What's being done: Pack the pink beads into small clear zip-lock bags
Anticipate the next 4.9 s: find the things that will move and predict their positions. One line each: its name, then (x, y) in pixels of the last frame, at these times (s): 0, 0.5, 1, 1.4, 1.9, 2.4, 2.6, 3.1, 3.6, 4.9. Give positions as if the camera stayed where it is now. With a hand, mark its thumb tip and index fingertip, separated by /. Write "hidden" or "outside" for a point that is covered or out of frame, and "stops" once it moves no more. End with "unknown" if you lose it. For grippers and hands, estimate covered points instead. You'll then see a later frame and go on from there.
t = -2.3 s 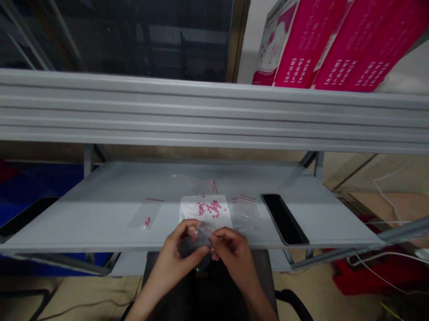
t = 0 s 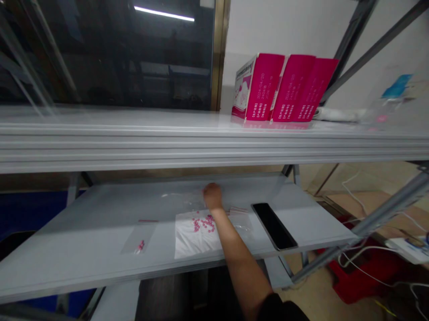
small clear zip-lock bag: (139, 236) (139, 236) (139, 236) (139, 236) (139, 236) (155, 241) (191, 256) (206, 293) (205, 298) (203, 284)
right hand: (199, 187)/(202, 187) (199, 213)/(198, 212) (201, 213)/(199, 214) (203, 213)/(199, 212) (192, 225)/(187, 227) (170, 260)/(166, 255) (201, 253)/(201, 256) (201, 301)/(206, 306) (199, 303)/(206, 310) (213, 289)/(214, 281)

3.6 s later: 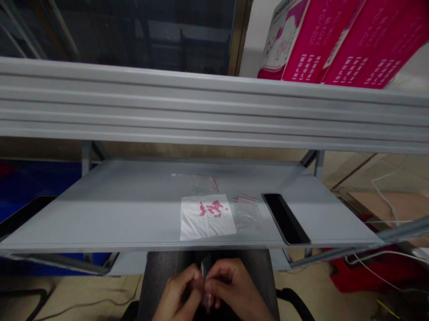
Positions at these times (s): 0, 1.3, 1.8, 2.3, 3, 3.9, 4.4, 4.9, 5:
small clear zip-lock bag: (206, 284) (204, 271) (199, 277) (185, 248) (190, 206) (192, 205) (199, 225) (210, 273) (212, 271)
left hand: (203, 279)/(201, 299) (211, 276)/(208, 253) (211, 292)/(210, 259) (196, 256)/(196, 235) (193, 213)/(194, 200) (191, 213)/(196, 201) (201, 231)/(198, 211) (202, 240)/(200, 249) (202, 241)/(200, 249)
right hand: (199, 285)/(206, 290) (215, 274)/(216, 267) (215, 287)/(202, 279) (224, 254)/(215, 246) (212, 250)/(202, 241) (210, 249)/(202, 236) (209, 249)/(212, 228) (212, 253)/(210, 257) (213, 250)/(213, 259)

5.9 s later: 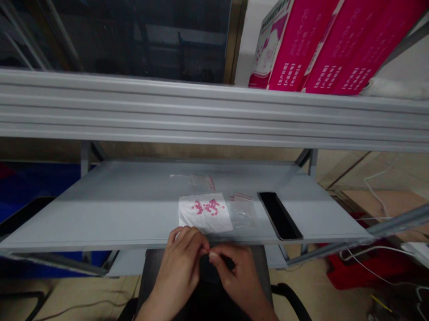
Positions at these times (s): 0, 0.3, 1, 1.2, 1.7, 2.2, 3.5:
small clear zip-lock bag: (208, 266) (204, 263) (200, 218) (201, 180) (203, 183) (203, 180) (200, 182)
left hand: (199, 248)/(208, 253) (198, 243)/(201, 254) (194, 206)/(194, 199) (180, 172)/(179, 170) (196, 176)/(193, 174) (200, 179)/(199, 167) (195, 189)/(194, 168)
right hand: (211, 252)/(206, 263) (211, 252)/(203, 263) (212, 210)/(203, 205) (214, 179)/(211, 178) (208, 176)/(210, 178) (205, 176)/(207, 176) (206, 179)/(205, 178)

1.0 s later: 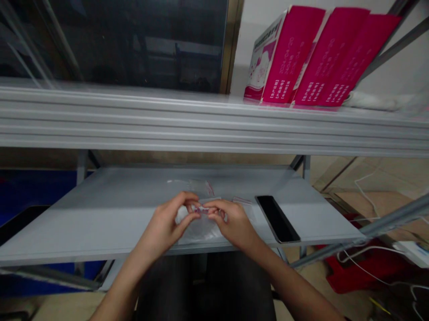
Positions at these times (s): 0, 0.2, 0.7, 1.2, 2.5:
small clear zip-lock bag: (201, 223) (201, 185) stops
left hand: (195, 210)/(195, 204) (180, 177)/(179, 175) (196, 181)/(192, 179) (199, 184)/(198, 172) (195, 194)/(193, 173)
right hand: (212, 214)/(203, 209) (213, 184)/(211, 183) (207, 181)/(209, 182) (204, 181)/(205, 181) (205, 184)/(204, 183)

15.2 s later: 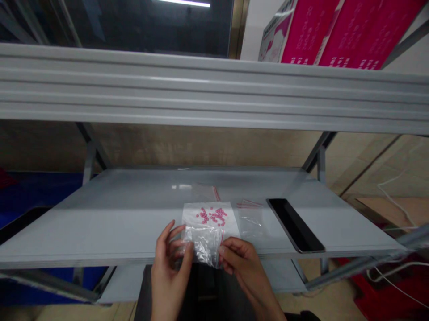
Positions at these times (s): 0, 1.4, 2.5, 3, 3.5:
small clear zip-lock bag: (203, 244) (209, 268) (209, 249) stops
left hand: (189, 241)/(174, 224) (215, 278)/(211, 249) (214, 252)/(205, 239) stops
right hand: (216, 247)/(218, 258) (217, 256)/(226, 272) (227, 222)/(221, 221) (222, 226)/(215, 228) (230, 221)/(225, 222)

